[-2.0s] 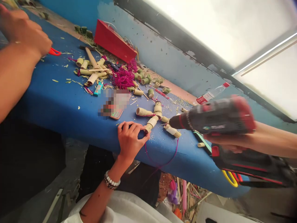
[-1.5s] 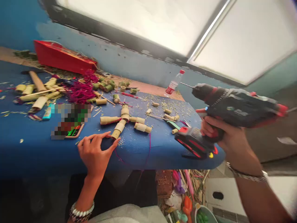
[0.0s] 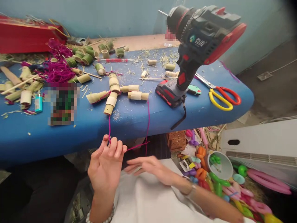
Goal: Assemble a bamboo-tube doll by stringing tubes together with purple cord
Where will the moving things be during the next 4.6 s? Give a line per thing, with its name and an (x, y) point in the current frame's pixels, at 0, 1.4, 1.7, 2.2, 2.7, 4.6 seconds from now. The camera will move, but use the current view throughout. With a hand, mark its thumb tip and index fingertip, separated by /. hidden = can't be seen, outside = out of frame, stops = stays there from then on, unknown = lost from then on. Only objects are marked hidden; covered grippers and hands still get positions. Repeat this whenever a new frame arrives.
purple cord: (128, 149) (109, 135) (103, 128) (96, 127) (101, 127) (103, 131)
left hand: (102, 144)/(107, 141) (111, 133)/(115, 136) (111, 133)/(107, 134) (108, 131)/(106, 137) (108, 133)/(106, 130) unknown
right hand: (144, 164)/(128, 168) (122, 145)/(131, 146) (117, 137)/(111, 130) (110, 134)/(103, 133) (114, 132)/(110, 133) (116, 134)/(113, 135)

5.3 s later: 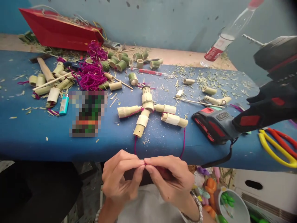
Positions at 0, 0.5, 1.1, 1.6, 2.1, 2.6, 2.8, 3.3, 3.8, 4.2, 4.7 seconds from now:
purple cord: (143, 160) (150, 154) (146, 131) (144, 133) (144, 133) (143, 133) (143, 132) (143, 134) (143, 134) (141, 132) (144, 132)
left hand: (141, 163)/(144, 165) (139, 145)/(137, 142) (136, 133)/(134, 132) (137, 133)/(135, 133) (136, 134)/(136, 132) (137, 135)/(135, 133) (137, 138)/(135, 138) (137, 139)/(139, 139) (135, 139)/(138, 138) (135, 139)/(139, 137) (138, 140)/(140, 138)
right hand: (148, 166)/(145, 164) (149, 139)/(147, 139) (146, 132)/(144, 132) (148, 134)/(143, 135) (146, 133)/(142, 135) (146, 133)/(141, 131) (145, 134)/(140, 130) (146, 135)/(141, 134) (146, 134)/(140, 133) (146, 133)/(139, 131) (146, 133)/(142, 134)

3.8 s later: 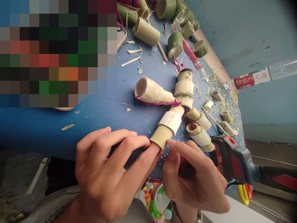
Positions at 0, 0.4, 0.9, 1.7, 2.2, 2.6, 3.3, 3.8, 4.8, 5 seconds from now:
bamboo-tube doll: (180, 107) (180, 107) (180, 107) (179, 108) (184, 116) (200, 117) (204, 117) (199, 116) (191, 122) (191, 118)
purple cord: (169, 146) (171, 142) (171, 140) (169, 141) (158, 175) (143, 172) (140, 174) (140, 173) (149, 168) (150, 167)
left hand: (148, 147)/(157, 149) (147, 147)/(158, 148) (153, 150)/(159, 149) (151, 150)/(158, 149) (155, 161)/(163, 144) (166, 155)/(168, 154) (161, 158)/(158, 161) (154, 159)/(154, 165) (154, 157)/(157, 157) (158, 157)/(158, 159)
right hand: (174, 149)/(168, 144) (174, 146)/(175, 144) (170, 145)/(169, 146) (169, 146)/(165, 145) (175, 147)/(168, 147) (187, 153)/(186, 158) (192, 157)/(189, 164) (193, 155)/(182, 161) (186, 152)/(175, 157) (188, 152)/(176, 157)

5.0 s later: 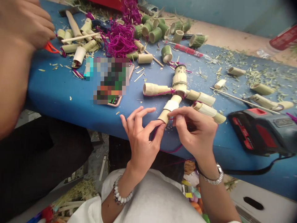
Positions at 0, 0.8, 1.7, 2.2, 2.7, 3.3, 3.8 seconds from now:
bamboo-tube doll: (178, 96) (180, 93) (187, 91) (187, 92) (191, 91) (196, 91) (200, 88)
purple cord: (174, 149) (169, 151) (149, 141) hidden hidden (203, 140) (203, 140)
left hand: (163, 124)/(165, 126) (165, 121)/(166, 124) (143, 161)/(144, 168) unknown
right hand: (179, 116)/(170, 120) (178, 115)/(171, 115) (184, 118)/(168, 117) (183, 118)/(166, 115) (188, 118)/(172, 115) (180, 132)/(176, 134) (176, 128)/(168, 132)

